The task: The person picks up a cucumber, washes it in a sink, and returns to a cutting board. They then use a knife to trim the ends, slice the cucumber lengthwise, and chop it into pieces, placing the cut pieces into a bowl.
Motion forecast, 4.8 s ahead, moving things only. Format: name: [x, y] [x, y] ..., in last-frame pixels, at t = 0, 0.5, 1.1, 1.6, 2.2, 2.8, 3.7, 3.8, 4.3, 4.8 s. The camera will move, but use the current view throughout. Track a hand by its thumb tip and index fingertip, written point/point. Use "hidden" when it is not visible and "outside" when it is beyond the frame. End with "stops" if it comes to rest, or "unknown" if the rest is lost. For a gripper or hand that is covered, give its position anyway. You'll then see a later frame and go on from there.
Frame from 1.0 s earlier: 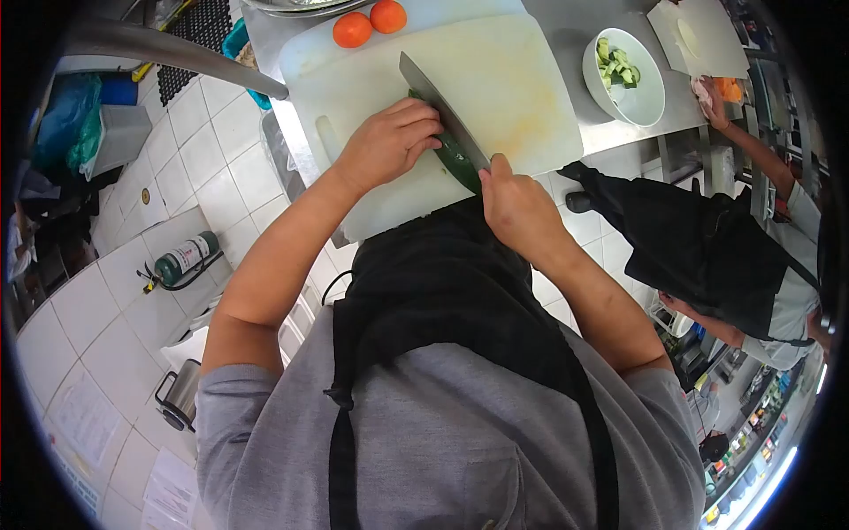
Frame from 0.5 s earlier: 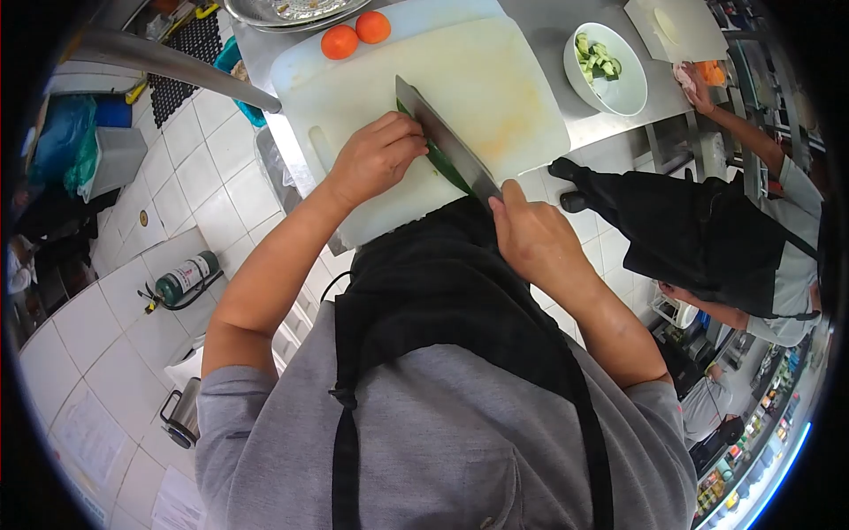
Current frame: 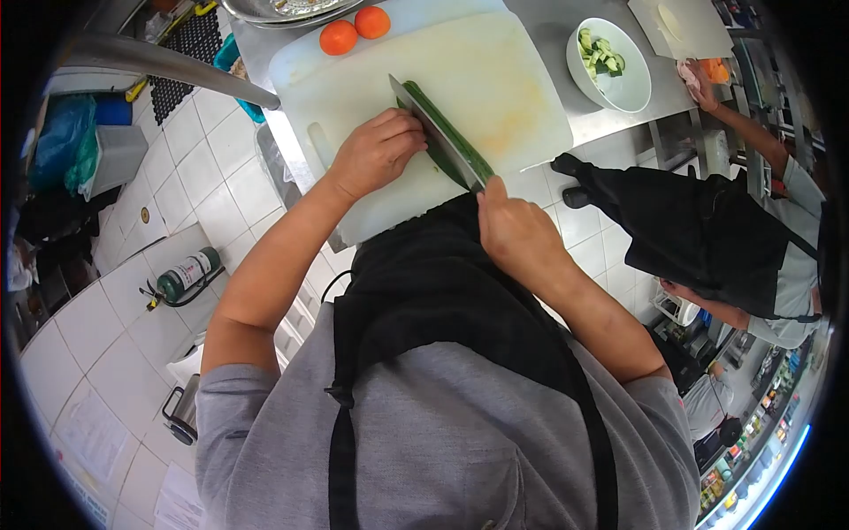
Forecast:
large steel kitchen knife: [443, 143] [436, 131] [556, 155] [519, 138] [495, 126] [499, 134] [472, 138] [484, 146] [476, 155] [467, 160]
green cucumber: [443, 136] [440, 131] [449, 134] [425, 128] [425, 132] [422, 136] [415, 143] stops
left hand: [418, 146]/[419, 144] [419, 145]/[421, 140] [440, 159]/[441, 123] [454, 130]/[438, 99] [453, 131]/[449, 106] [448, 131]/[443, 108] [437, 140]/[428, 117] [434, 143]/[424, 120] [428, 152]/[418, 127] [419, 158]/[411, 137]
right hand: [486, 204]/[498, 203] [481, 190]/[489, 189] [573, 201]/[582, 206] [547, 191]/[559, 194] [537, 175]/[544, 175] [541, 183]/[554, 185] [515, 179]/[528, 180] [530, 198]/[543, 198] [524, 203]/[537, 203] [520, 210]/[530, 209]

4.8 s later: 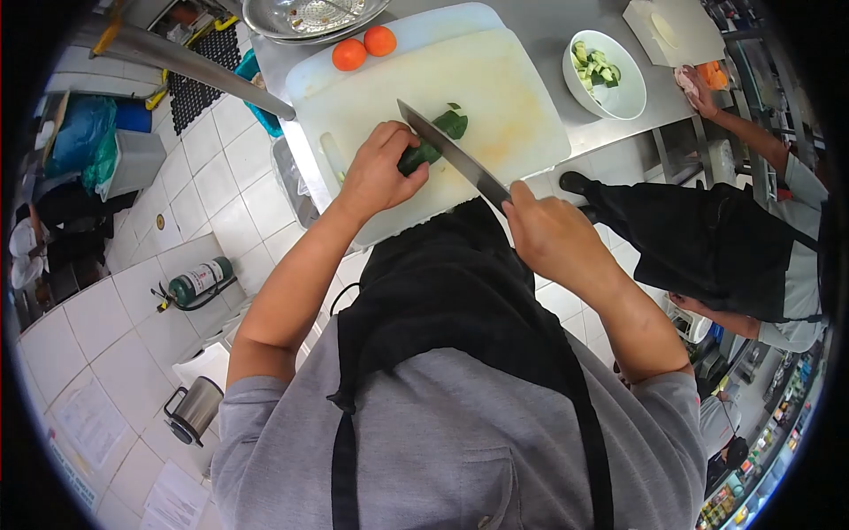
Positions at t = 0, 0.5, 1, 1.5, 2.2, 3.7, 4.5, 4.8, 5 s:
large steel kitchen knife: [463, 163] [454, 170] [448, 182] [435, 186] [415, 181] [395, 214] [384, 211] [472, 223] [477, 216]
green cucumber: [418, 154] [418, 154] [417, 154] [413, 155] [408, 160] [396, 164] [399, 162] [399, 161] [412, 157]
left hand: [421, 164]/[414, 144] [414, 170]/[406, 152] [407, 177]/[397, 158] [398, 181]/[390, 164] [389, 187]/[383, 170] [360, 202]/[356, 193] [353, 204]/[352, 201] [371, 197]/[366, 163] [419, 205]/[422, 133]
right hand: [513, 209]/[524, 208] [509, 213]/[517, 213] [496, 228]/[511, 228] [479, 233]/[493, 231] [456, 222]/[470, 221] [435, 260]/[453, 262] [416, 257]/[432, 259] [477, 260]/[476, 274] [472, 246]/[465, 256]

